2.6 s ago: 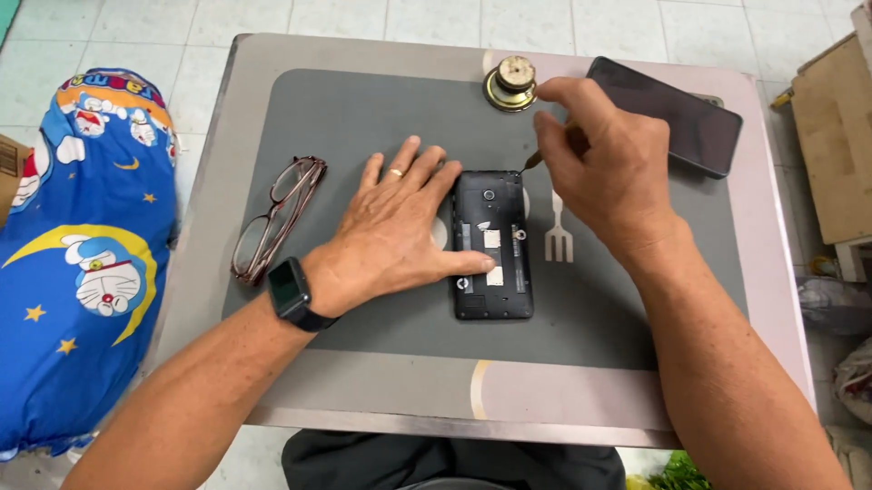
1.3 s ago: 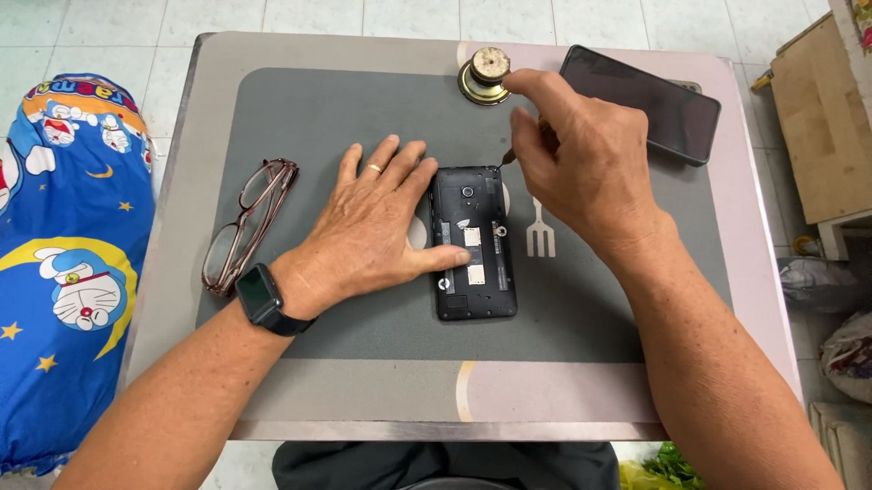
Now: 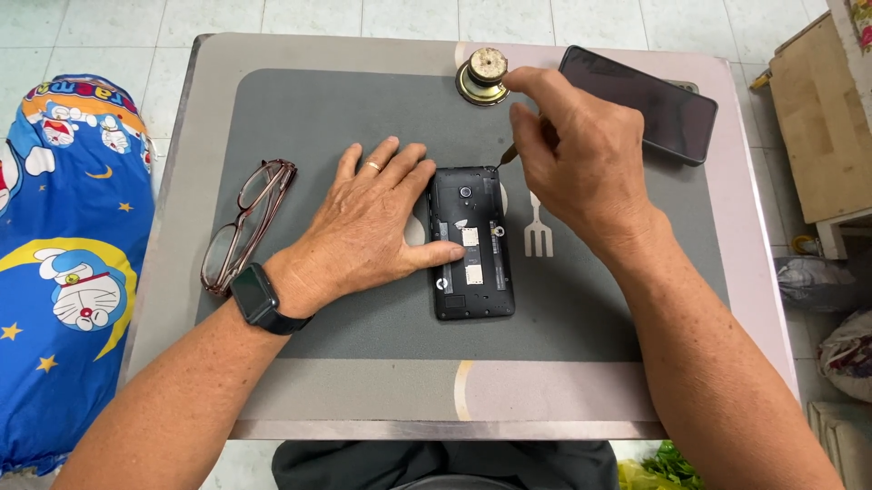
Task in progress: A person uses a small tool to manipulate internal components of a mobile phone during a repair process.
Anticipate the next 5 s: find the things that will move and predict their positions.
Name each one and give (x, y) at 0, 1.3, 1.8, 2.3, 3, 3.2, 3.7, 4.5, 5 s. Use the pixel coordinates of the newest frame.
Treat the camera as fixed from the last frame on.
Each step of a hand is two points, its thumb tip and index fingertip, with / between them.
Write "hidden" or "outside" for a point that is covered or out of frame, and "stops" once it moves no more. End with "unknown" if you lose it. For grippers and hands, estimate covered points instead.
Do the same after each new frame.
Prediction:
right hand: (531, 106)/(512, 88) (527, 109)/(500, 81) (540, 120)/(507, 87) (542, 127)/(505, 76) (528, 117)/(496, 71) (527, 137)/(485, 78) (528, 127)/(492, 79) (538, 111)/(517, 78) (534, 138)/(501, 86)

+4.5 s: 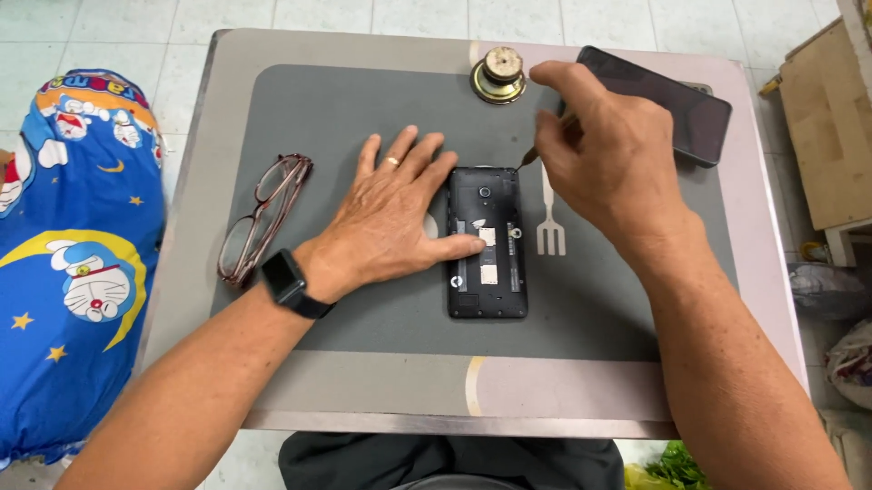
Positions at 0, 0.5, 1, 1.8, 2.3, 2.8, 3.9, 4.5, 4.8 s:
left hand: (481, 247)/(454, 158) (475, 253)/(453, 166) (474, 248)/(436, 158) (469, 252)/(433, 162) (467, 257)/(433, 164) (464, 259)/(433, 165) (462, 259)/(439, 169) stops
right hand: (557, 110)/(538, 77) (552, 137)/(521, 85) (542, 122)/(543, 95) (563, 129)/(536, 112) (557, 113)/(537, 115) (554, 125)/(529, 101) (544, 130)/(529, 90) (558, 131)/(533, 88) (546, 117)/(531, 91)

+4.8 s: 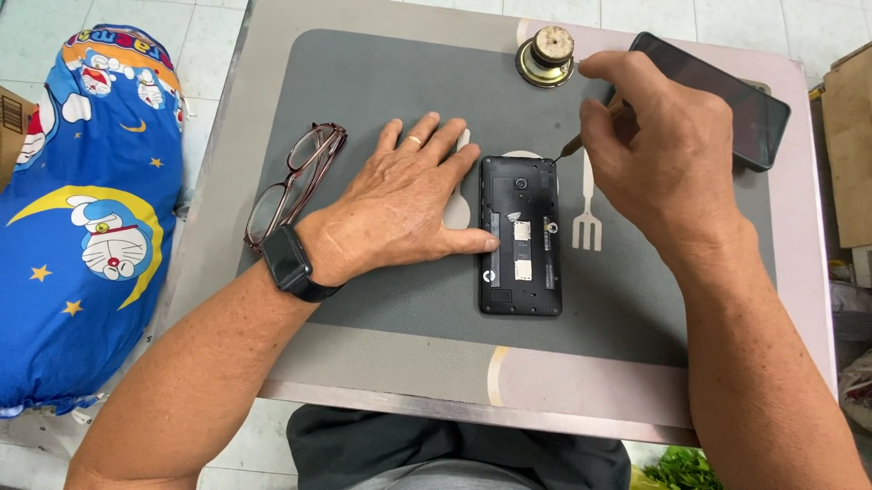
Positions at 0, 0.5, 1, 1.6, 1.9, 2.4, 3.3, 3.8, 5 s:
small brass-colored screwdriver: (608, 117) (556, 132) (540, 140) (532, 140) (520, 120) (514, 115) (514, 122) (518, 124) hidden
right hand: (600, 103)/(588, 73) (546, 104)/(548, 78) (538, 115)/(533, 92) (541, 119)/(520, 101) (512, 88)/(500, 80) (520, 89)/(488, 72) (519, 106)/(481, 73) (520, 109)/(477, 72) (512, 103)/(473, 80)

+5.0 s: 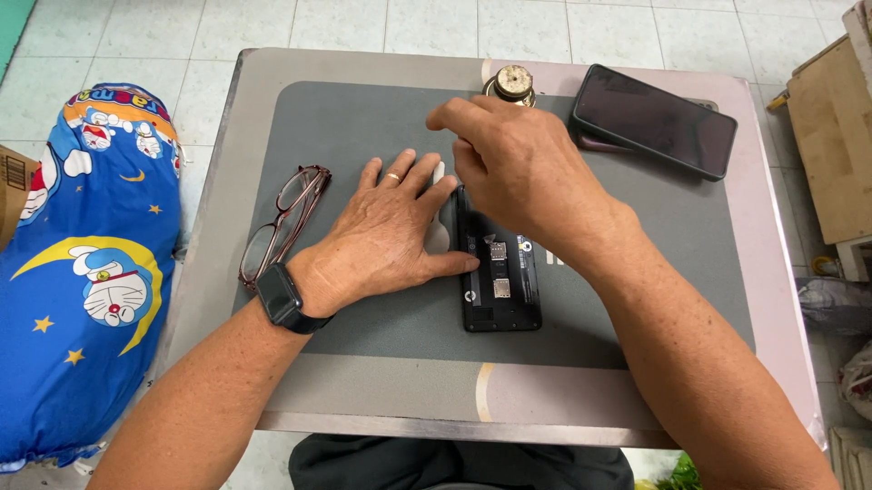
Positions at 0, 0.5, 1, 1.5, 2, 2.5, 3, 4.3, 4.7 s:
right hand: (475, 139)/(439, 122) (471, 146)/(430, 128) (473, 146)/(446, 116) (482, 156)/(425, 113) (478, 148)/(441, 100) (476, 140)/(437, 107) (484, 160)/(426, 123) (481, 155)/(436, 118) (481, 155)/(435, 113)

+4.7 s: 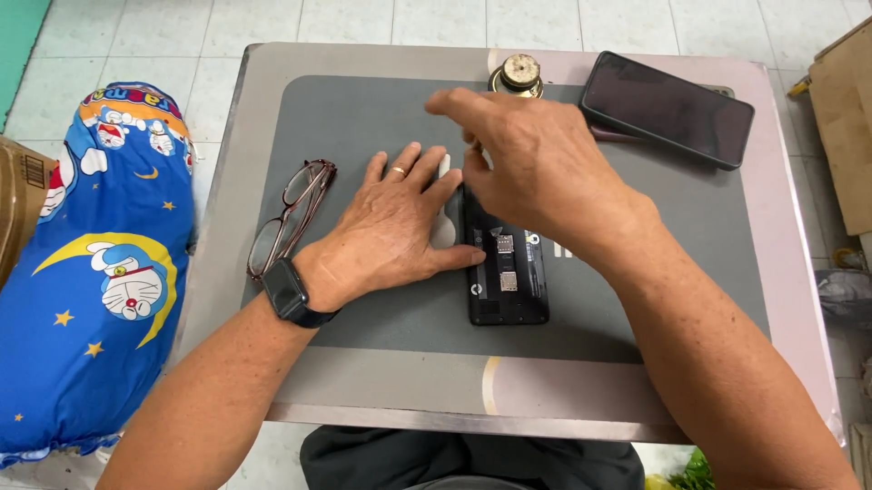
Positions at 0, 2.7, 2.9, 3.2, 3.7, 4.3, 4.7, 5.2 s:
right hand: (487, 147)/(439, 105) (481, 150)/(454, 111) (483, 145)/(457, 112) (464, 141)/(455, 111) (475, 125)/(453, 99) (488, 139)/(437, 108) (463, 126)/(450, 99) (500, 139)/(449, 106)

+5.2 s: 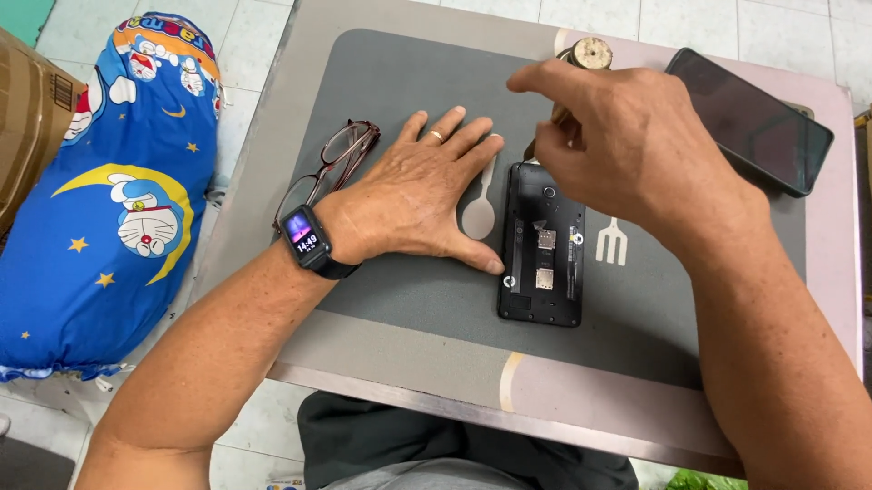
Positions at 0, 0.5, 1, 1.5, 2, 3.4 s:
left hand: (499, 277)/(499, 145) (489, 275)/(513, 157) (491, 270)/(508, 165) (526, 234)/(510, 162) (520, 230)/(511, 162) (517, 239)/(506, 148)
right hand: (569, 126)/(519, 81) (577, 106)/(537, 75) (547, 119)/(525, 72) (552, 97)/(525, 79) (568, 113)/(520, 89) (567, 126)/(516, 89)

